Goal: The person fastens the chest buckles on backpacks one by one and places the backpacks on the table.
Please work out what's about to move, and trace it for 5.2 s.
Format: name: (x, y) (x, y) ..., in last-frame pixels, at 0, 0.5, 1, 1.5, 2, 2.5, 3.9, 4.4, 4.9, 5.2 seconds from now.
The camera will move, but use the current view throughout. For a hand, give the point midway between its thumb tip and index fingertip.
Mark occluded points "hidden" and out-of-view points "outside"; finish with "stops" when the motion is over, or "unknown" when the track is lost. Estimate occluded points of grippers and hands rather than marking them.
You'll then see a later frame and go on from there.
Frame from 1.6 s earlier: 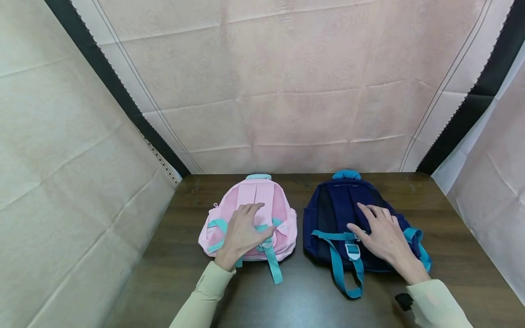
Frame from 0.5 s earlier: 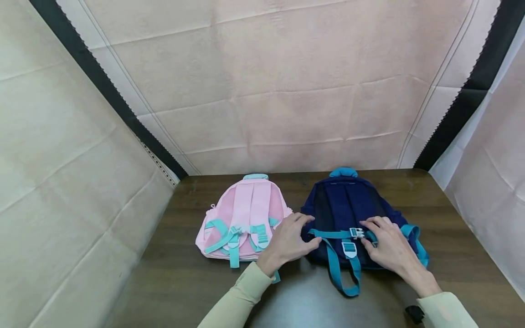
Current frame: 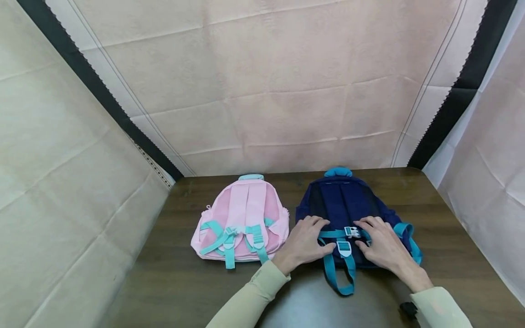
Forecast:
left hand: (330, 233) (338, 232) (343, 233) (349, 231) stops

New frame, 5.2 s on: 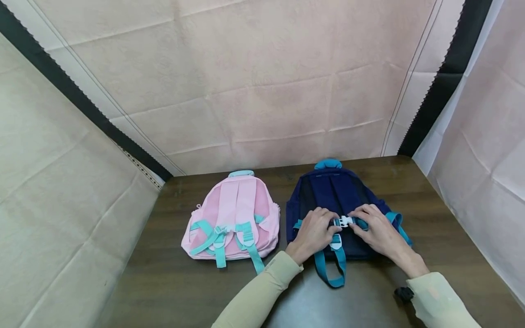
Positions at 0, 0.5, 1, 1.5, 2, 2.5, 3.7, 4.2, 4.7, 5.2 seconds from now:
left hand: (338, 223) (337, 222) (335, 222) (335, 221) (335, 220) (336, 220) (339, 220) (334, 220) (310, 225) (269, 228)
right hand: (347, 221) (347, 220) (350, 219) (350, 220) (350, 219) (350, 219) (346, 220) (346, 221) (329, 221) (288, 223)

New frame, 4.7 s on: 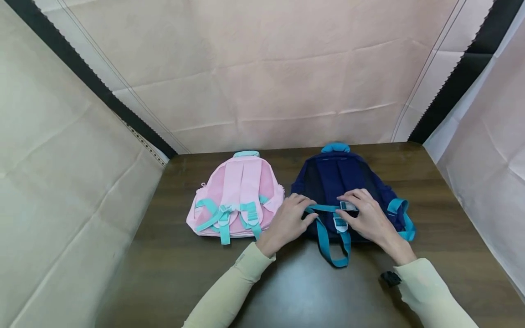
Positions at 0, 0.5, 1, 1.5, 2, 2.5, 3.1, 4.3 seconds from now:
left hand: (315, 210) (274, 211) (237, 207) (227, 205) (225, 207) (223, 206) (223, 204) (229, 201)
right hand: (335, 206) (294, 207) (261, 208) (240, 205) (236, 207) (238, 208) (238, 203) (238, 200)

